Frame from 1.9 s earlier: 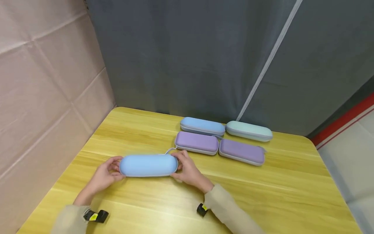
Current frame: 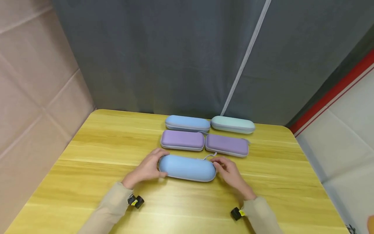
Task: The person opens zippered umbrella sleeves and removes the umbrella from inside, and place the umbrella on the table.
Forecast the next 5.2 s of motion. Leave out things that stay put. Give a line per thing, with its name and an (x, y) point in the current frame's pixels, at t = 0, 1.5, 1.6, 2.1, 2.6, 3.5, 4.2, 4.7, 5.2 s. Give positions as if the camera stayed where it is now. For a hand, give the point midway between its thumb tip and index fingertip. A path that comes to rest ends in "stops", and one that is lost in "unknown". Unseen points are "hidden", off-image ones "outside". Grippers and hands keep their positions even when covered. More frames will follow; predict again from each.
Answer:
light blue zippered umbrella case: (188, 168) (188, 168) (188, 168) (187, 167) (186, 168) (182, 173) (179, 179) (179, 182) (180, 184)
left hand: (168, 165) (170, 166) (170, 166) (170, 167) (169, 172) (173, 189) (177, 155) (179, 163) (170, 166)
right hand: (213, 163) (210, 160) (212, 161) (219, 171) (212, 180) (190, 194) (192, 194) (193, 193) (200, 194)

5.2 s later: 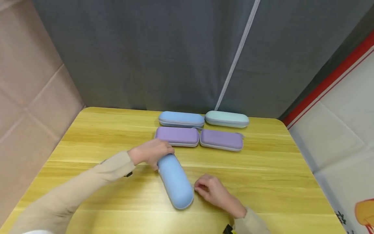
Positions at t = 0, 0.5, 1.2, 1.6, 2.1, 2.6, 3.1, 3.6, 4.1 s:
light blue zippered umbrella case: (175, 181) (177, 176) (178, 172) (177, 171) (174, 169) (174, 169) (173, 170) (175, 174) (176, 177)
left hand: (164, 163) (160, 168) (158, 171) (157, 171) (155, 170) (155, 171) (155, 171) (155, 166) (161, 157)
right hand: (195, 190) (206, 191) (203, 192) (196, 191) (190, 188) (172, 188) (183, 172) (195, 178) (192, 192)

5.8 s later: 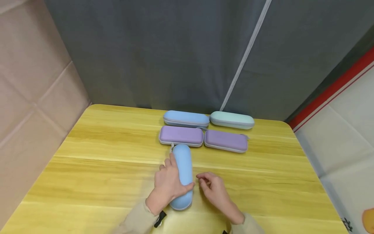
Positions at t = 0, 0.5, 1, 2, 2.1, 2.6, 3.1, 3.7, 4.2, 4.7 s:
light blue zippered umbrella case: (182, 177) (182, 176) (181, 176) (176, 176) (176, 176) (175, 176) (176, 176) (176, 177) (166, 178) (140, 176)
folded blue umbrella: hidden hidden hidden (184, 179) (184, 179) (184, 179) (185, 179) (186, 178) (195, 176) (212, 178)
left hand: (182, 169) (183, 178) (179, 175) (171, 171) (170, 171) (169, 172) (170, 172) (169, 173) (157, 173) (128, 172)
right hand: (199, 181) (198, 179) (198, 177) (188, 172) (187, 172) (183, 169) (184, 168) (188, 167) (198, 165) (216, 167)

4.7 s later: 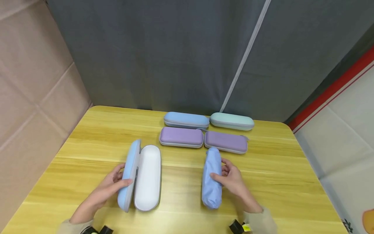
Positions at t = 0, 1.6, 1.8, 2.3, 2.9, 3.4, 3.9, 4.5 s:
light blue zippered umbrella case: (141, 177) (83, 176) (82, 175) (79, 174) (72, 175) (59, 177) stops
folded blue umbrella: (212, 178) (281, 198) (280, 199) (283, 198) (289, 198) stops
left hand: (129, 173) (76, 173) (76, 174) (74, 174) (59, 171) (64, 161) (136, 142) (157, 131)
right hand: (216, 168) (284, 188) (282, 189) (282, 187) (264, 170) (240, 162) (214, 148) (196, 136)

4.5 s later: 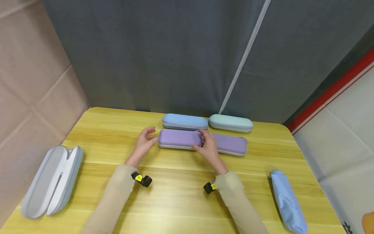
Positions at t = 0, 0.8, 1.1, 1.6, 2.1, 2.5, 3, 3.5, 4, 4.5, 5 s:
purple zippered umbrella case: (180, 139) (174, 142) (172, 147) (171, 156) (171, 158) (170, 158) (170, 160) stops
left hand: (155, 133) (155, 138) (152, 143) (150, 152) (151, 156) (151, 155) (151, 155) (150, 158) (149, 161) (148, 162) (151, 171)
right hand: (195, 138) (190, 142) (188, 147) (190, 157) (196, 152) (192, 152) (191, 155) (195, 157) (196, 162) (194, 166) (190, 169)

